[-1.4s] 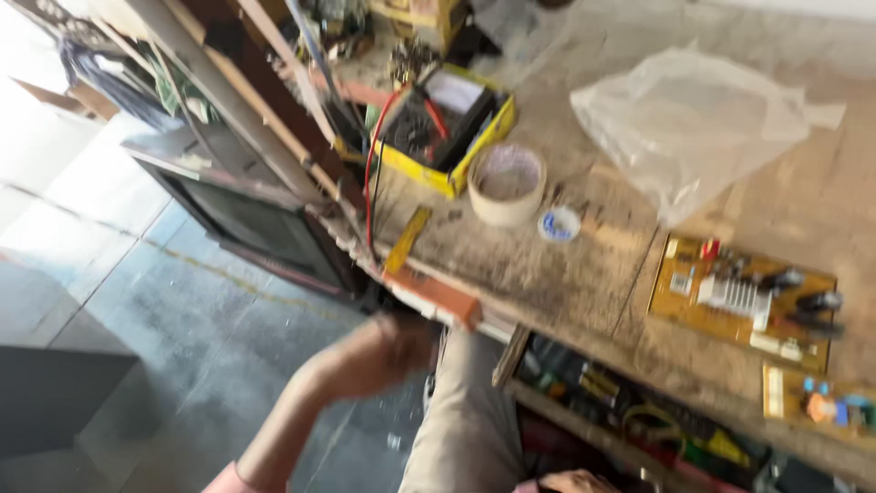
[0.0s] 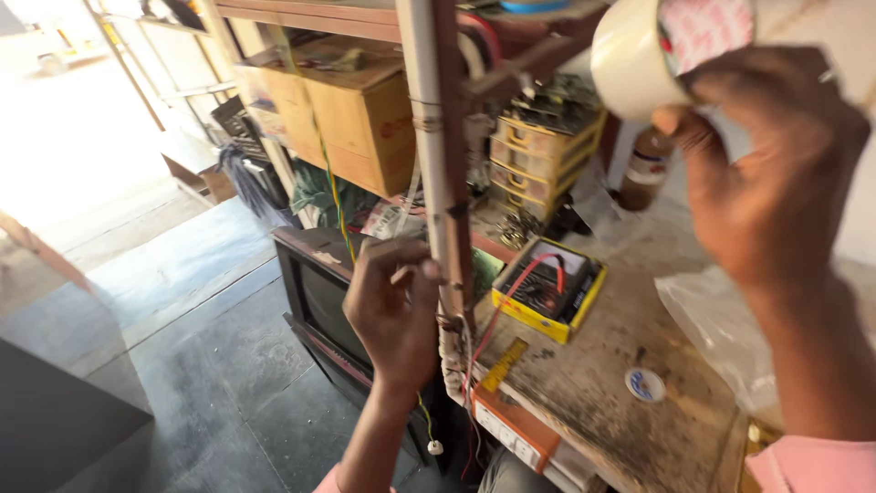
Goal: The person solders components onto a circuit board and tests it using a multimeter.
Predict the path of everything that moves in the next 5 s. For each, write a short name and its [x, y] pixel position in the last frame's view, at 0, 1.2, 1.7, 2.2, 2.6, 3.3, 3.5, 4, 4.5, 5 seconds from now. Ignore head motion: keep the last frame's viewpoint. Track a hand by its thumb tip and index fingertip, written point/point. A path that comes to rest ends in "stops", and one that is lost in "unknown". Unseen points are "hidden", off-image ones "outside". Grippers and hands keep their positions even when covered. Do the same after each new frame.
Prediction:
roll of beige tape: [671, 49] [405, 84] hidden hidden hidden hidden hidden hidden hidden hidden
red test lead wire: [501, 304] [501, 304] [527, 238] [446, 351] [426, 398] outside outside outside outside outside
flat yellow strip: [504, 364] [504, 364] [504, 364] [504, 364] [518, 331] outside stops
left hand: [437, 266]/[426, 247] [373, 109]/[370, 86] [522, 308]/[505, 254] [424, 372]/[433, 388] [414, 438]/[416, 460] outside [363, 476]/[357, 484] [494, 486]/outside outside outside
right hand: [676, 131]/[699, 110] [599, 327]/[590, 306] [555, 241]/[557, 240] [498, 358]/[498, 336] [484, 367]/[489, 344] outside outside outside outside outside

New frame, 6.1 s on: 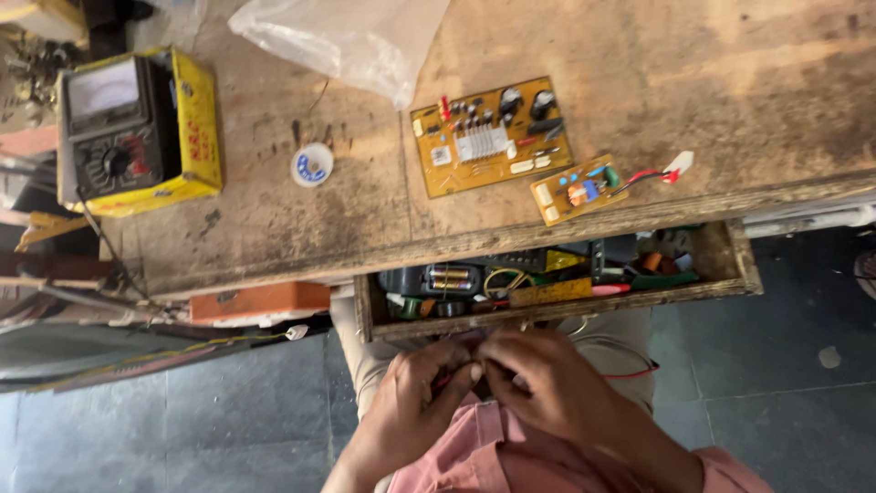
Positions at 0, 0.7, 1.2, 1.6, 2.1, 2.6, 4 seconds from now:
red test lead wire: [623, 374] [629, 361] [599, 364] [457, 368] [457, 327] [457, 324] [464, 329]
wooden tool drawer: [554, 281] [554, 281] [555, 293] [569, 300] stops
green-handled wire stripper: [654, 279] [654, 279] [624, 293] [632, 287] [494, 382] [524, 341] [513, 331]
left hand: [474, 370]/[466, 361] [471, 371]/[470, 367] [466, 352]/[467, 345] [470, 356]/[469, 354] [460, 330]/[471, 324] [468, 324]/[467, 318] [490, 339]/[479, 315]
right hand: [489, 375]/[484, 354] [516, 382]/[511, 364] [622, 314]/[640, 279] [666, 334]/[663, 288] [488, 400]/[479, 327] [517, 342]/[517, 300] [512, 355]/[514, 317]

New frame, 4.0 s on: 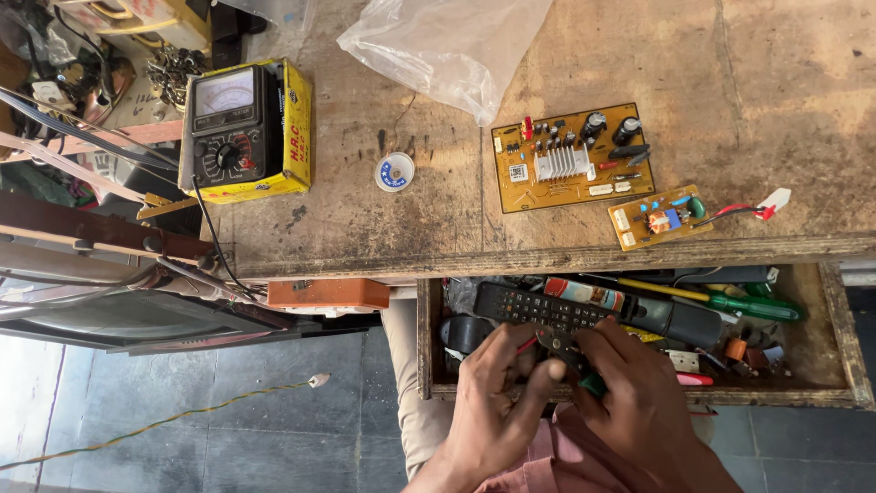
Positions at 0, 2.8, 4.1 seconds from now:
red test lead wire: [526, 346] [539, 301] hidden
green-handled wire stripper: [572, 356] [625, 337] [625, 337]
small round metal tin: hidden outside [571, 330]
left hand: [552, 360]/[542, 334] [537, 310]/[530, 317] [548, 315]/[544, 325]
right hand: [569, 381]/[575, 342] [819, 262]/outside [575, 365]/[580, 262]

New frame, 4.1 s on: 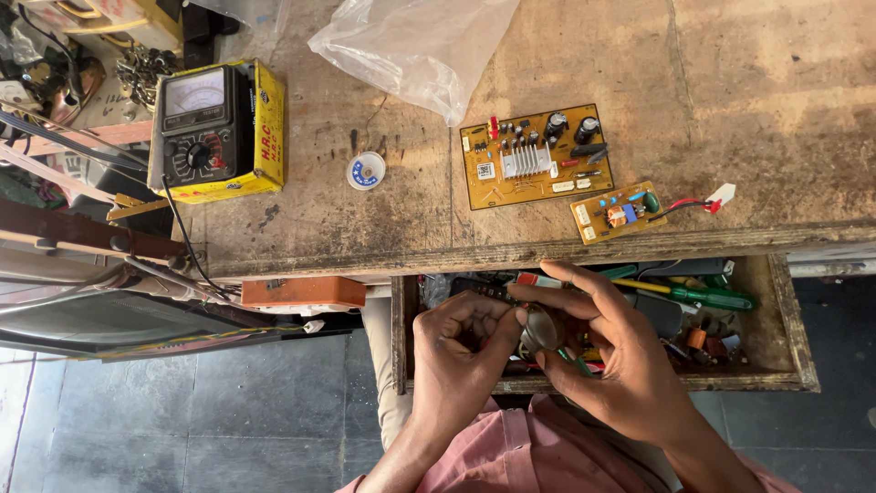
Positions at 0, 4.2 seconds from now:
small round metal tin: [539, 329] [829, 172]
left hand: [518, 314]/[514, 325] [464, 226]/[463, 229]
right hand: [544, 362]/[547, 262] [804, 323]/[793, 298]

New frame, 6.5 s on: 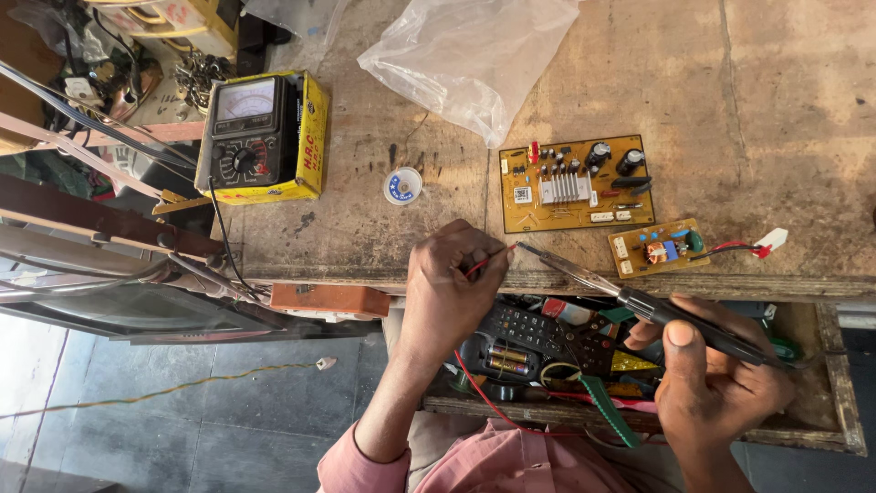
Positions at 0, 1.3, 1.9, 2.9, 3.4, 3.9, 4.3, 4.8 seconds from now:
red test lead wire: [479, 390] [479, 396] [477, 400] [481, 398] [448, 385] [330, 384] [331, 381] [337, 379]
black-handled soldering iron: [652, 310] [643, 321] [637, 328] [644, 321] [654, 303] [544, 256] [347, 209] [355, 176]
left hand: [505, 252]/[498, 252] [505, 255]/[499, 252] [500, 256]/[496, 255] [505, 256]/[501, 252] [424, 254]/[425, 247] [222, 202]/[221, 201] [222, 198]/[218, 192] [221, 194]/[212, 191]
right hand: [679, 324]/[679, 306] [673, 341]/[672, 321] [656, 355]/[663, 318] [672, 345]/[677, 322] [680, 321]/[674, 303] [585, 287]/[580, 263] [366, 217]/[372, 192] [373, 185]/[377, 167]

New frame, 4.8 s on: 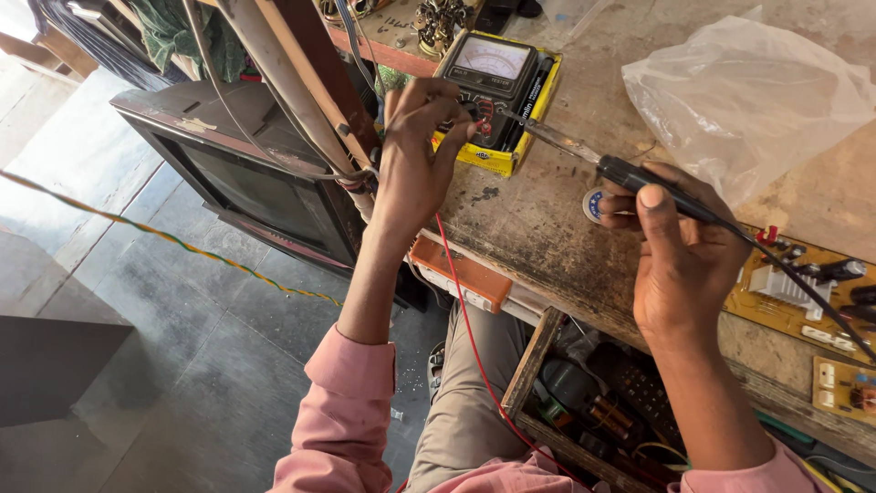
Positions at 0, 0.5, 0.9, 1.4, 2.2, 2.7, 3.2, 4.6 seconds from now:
red test lead wire: [472, 342] [454, 342] [481, 331] [503, 339] stops
analog multimeter in yellow box: [493, 99] [506, 123] [523, 164] stops
black-handled soldering iron: [627, 175] [692, 225] [707, 263] [686, 281] [689, 286] [690, 283] [689, 283] [702, 261]
left hand: [466, 126]/[460, 119] [483, 158]/[470, 150] [504, 206]/[493, 201] [543, 210]/[536, 199] [542, 206]/[532, 197] [542, 207]/[531, 201] [543, 208]/[528, 201] [540, 213]/[524, 207]
right hand: [652, 194]/[647, 177] [725, 251]/[716, 231] [741, 295]/[732, 267] [721, 314]/[722, 287] [726, 314]/[723, 294] [732, 308]/[720, 288] [731, 306]/[717, 292] [750, 275]/[737, 275]

